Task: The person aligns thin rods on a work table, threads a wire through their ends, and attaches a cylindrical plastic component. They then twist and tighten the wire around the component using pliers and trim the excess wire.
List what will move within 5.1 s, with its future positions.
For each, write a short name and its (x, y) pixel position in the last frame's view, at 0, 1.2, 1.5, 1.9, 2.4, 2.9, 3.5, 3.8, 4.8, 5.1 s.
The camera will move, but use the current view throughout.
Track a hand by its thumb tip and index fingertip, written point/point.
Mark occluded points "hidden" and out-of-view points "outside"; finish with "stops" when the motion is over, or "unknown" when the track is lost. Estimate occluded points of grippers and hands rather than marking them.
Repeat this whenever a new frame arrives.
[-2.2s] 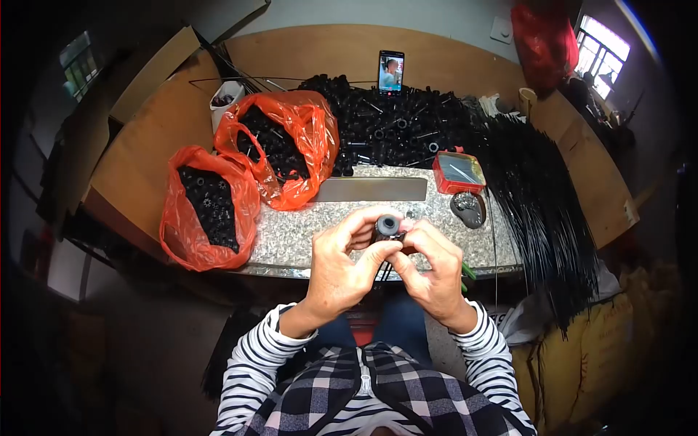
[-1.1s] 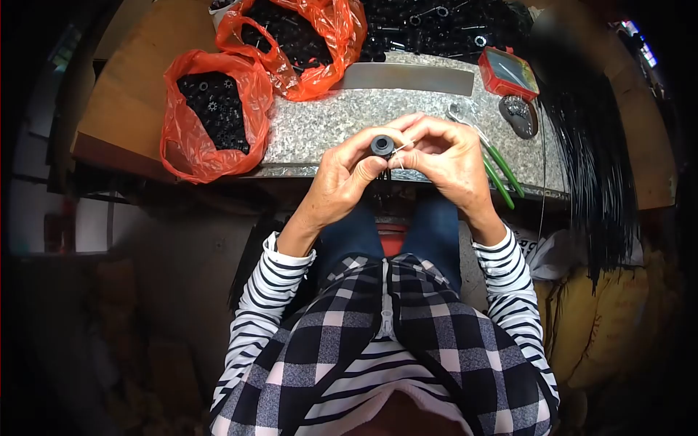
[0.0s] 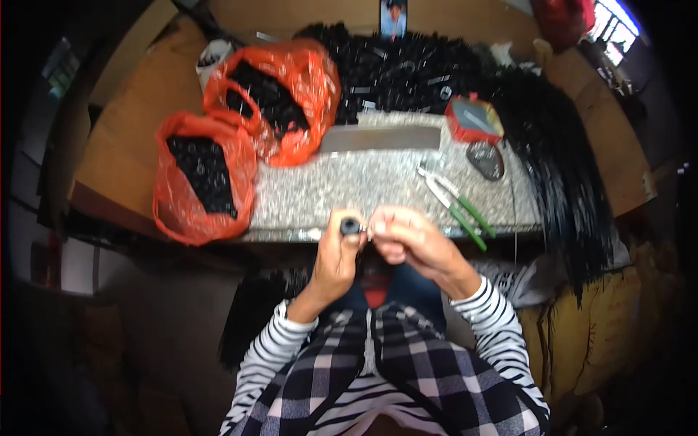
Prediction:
black cylindrical hub with attached rods: (350, 228) (338, 210) (340, 216) (335, 225) (326, 229) (322, 230) (333, 222) (337, 227) (364, 215) (362, 218)
green-handled pliers: (454, 203) (424, 226) (423, 220) (419, 238) (406, 250) (398, 260) (403, 235) (407, 235) (481, 143) (489, 138)
thin silver tie wire: (365, 231) (353, 210) (355, 218) hidden hidden hidden hidden hidden hidden hidden
left hand: (355, 231)/(359, 224) (356, 218)/(355, 201) (357, 224)/(359, 205) (344, 234)/(355, 215) (324, 232)/(348, 228) (313, 232)/(345, 225) (329, 228)/(353, 221) (333, 232)/(359, 221) (372, 220)/(377, 198) (372, 222)/(376, 202)
right hand: (376, 225)/(369, 233) (450, 240)/(432, 217) (439, 228)/(430, 201) (433, 262)/(430, 239) (428, 267)/(416, 244) (419, 268)/(411, 274) (413, 255)/(409, 236) (414, 249)/(415, 235) (481, 156)/(490, 147) (486, 152)/(493, 147)

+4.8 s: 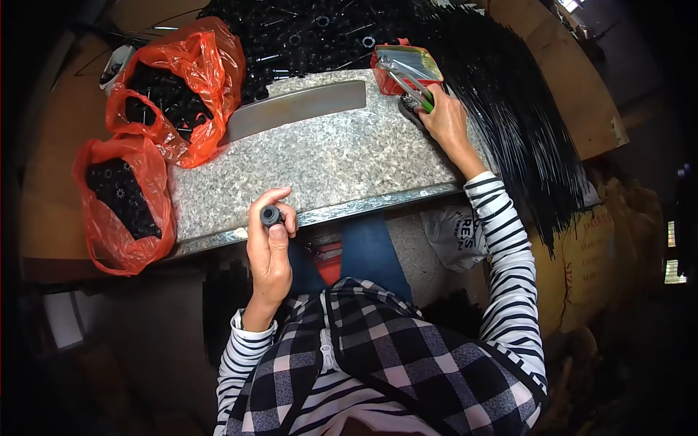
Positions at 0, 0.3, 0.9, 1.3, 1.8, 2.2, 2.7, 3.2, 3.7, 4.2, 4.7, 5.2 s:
black cylindrical hub with attached rods: (270, 215) (269, 219) (285, 219) (274, 223) (266, 223) (247, 239) (238, 222) (238, 226) (217, 224) (231, 226) (228, 233) (234, 239)
green-handled pliers: (417, 93) (426, 86) (436, 117) (333, 184) (336, 208) (323, 187) (288, 203) (294, 210) (323, 212) (326, 208) (324, 232) (338, 260)
left hand: (280, 220)/(285, 189) (279, 223)/(284, 195) (293, 227)/(302, 197) (297, 224)/(292, 202) (293, 227)/(289, 198) (243, 255)/(268, 195) (224, 229)/(258, 188) (229, 236)/(261, 191) (208, 238)/(242, 208) (222, 235)/(263, 210) (221, 246)/(256, 213) (258, 257)/(255, 228)
right hand: (418, 107)/(427, 95) (424, 101)/(432, 95) (408, 129)/(412, 118) (306, 228)/(316, 211) (298, 237)/(312, 221) (277, 238)/(290, 213) (257, 228)/(276, 207) (257, 220)/(270, 205) (350, 196)/(361, 192) (374, 203)/(339, 178) (377, 240)/(359, 216) (340, 282)/(367, 283)

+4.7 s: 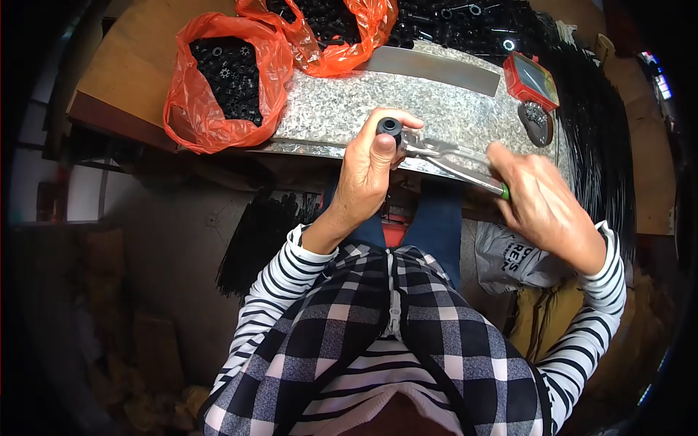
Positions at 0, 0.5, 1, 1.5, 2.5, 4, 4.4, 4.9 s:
black cylindrical hub with attached rods: (388, 129) (389, 138) (341, 131) hidden hidden hidden hidden hidden
green-handled pliers: (473, 170) (483, 197) (445, 186) (477, 129) (493, 146) stops
bunch of thin black hinged rods: hidden hidden hidden hidden hidden (597, 155) (597, 148) (644, 122)
left hand: (391, 132)/(415, 128) (417, 161)/(408, 140) (376, 148)/(369, 105) (204, 180)/(200, 185) (372, 184)/(392, 177) (405, 128)/(420, 123) (404, 136)/(418, 125) (406, 135)/(420, 125)
right hand: (502, 200)/(503, 171) (475, 218)/(483, 234) (435, 206)/(442, 215) (490, 144)/(496, 123) (568, 171)/(580, 155) (593, 147)/(600, 145) (593, 148)/(600, 144) (641, 128)/(644, 123)

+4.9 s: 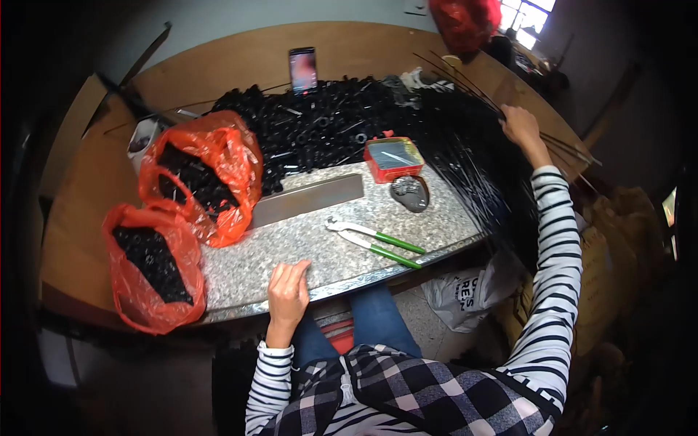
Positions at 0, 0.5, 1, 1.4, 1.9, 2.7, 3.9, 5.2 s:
bunch of thin black hinged rods: (504, 113) (488, 102) (513, 66) (513, 62) (348, 177) (313, 179) (292, 224) (302, 227)
right hand: (503, 121)/(505, 113) (487, 108)/(492, 105) (516, 74)/(512, 70) (523, 82)/(522, 80) (397, 212)/(394, 195) (373, 226)/(370, 229) (365, 248)/(357, 249) (341, 263)/(333, 244)

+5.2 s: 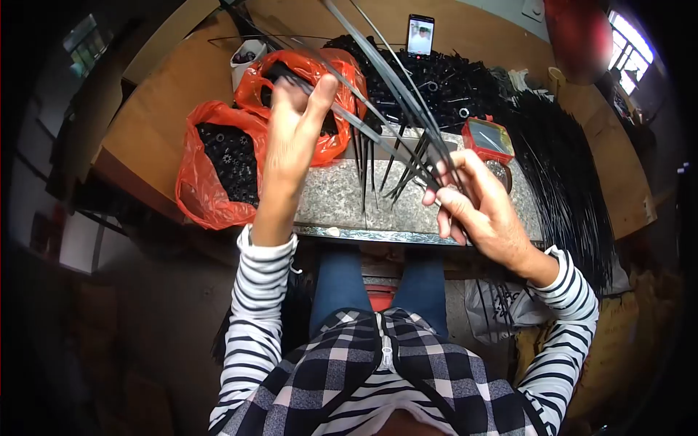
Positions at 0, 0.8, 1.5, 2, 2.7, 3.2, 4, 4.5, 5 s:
green-handled pliers: (455, 210) (455, 210) (455, 210) (454, 208) (470, 210) stops
bunch of thin black hinged rods: (420, 147) (433, 155) (431, 132) (405, 206) (406, 186) (406, 180) stops
thin straight silver wire: hidden hidden hidden hidden (485, 135) (489, 137) (426, 137) (419, 137) (418, 136)
left hand: (333, 81)/(316, 88) (425, 82)/(468, 119) (387, 121)/(384, 92) (418, 242)/(440, 229) (411, 248)/(421, 208) (415, 249)/(420, 203) (399, 249)/(422, 200) stops
right hand: (443, 192)/(439, 175) (445, 166)/(407, 198) (431, 118)/(408, 121) (453, 218)/(460, 190) (495, 139)/(496, 137) (496, 138)/(498, 138) (444, 136)/(448, 133) (433, 138)/(436, 135) (434, 136)/(437, 134)

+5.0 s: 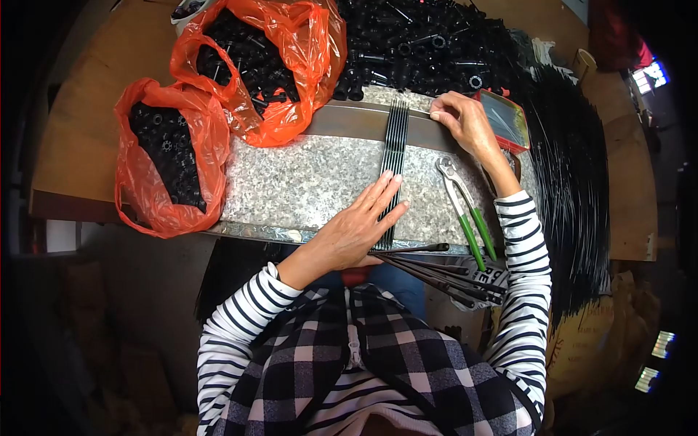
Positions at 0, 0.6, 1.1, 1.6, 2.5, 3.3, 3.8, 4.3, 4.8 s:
thin straight silver wire: (412, 110) (414, 111) (413, 111) (413, 111) (401, 108) stops
right hand: (435, 113)/(439, 110) (434, 114)/(437, 112) (434, 113)/(437, 111) (433, 114)/(437, 111) (421, 110)/(426, 107) (426, 114)/(415, 105) (418, 112)/(417, 98) (437, 105)/(438, 98) (515, 126)/(516, 126)

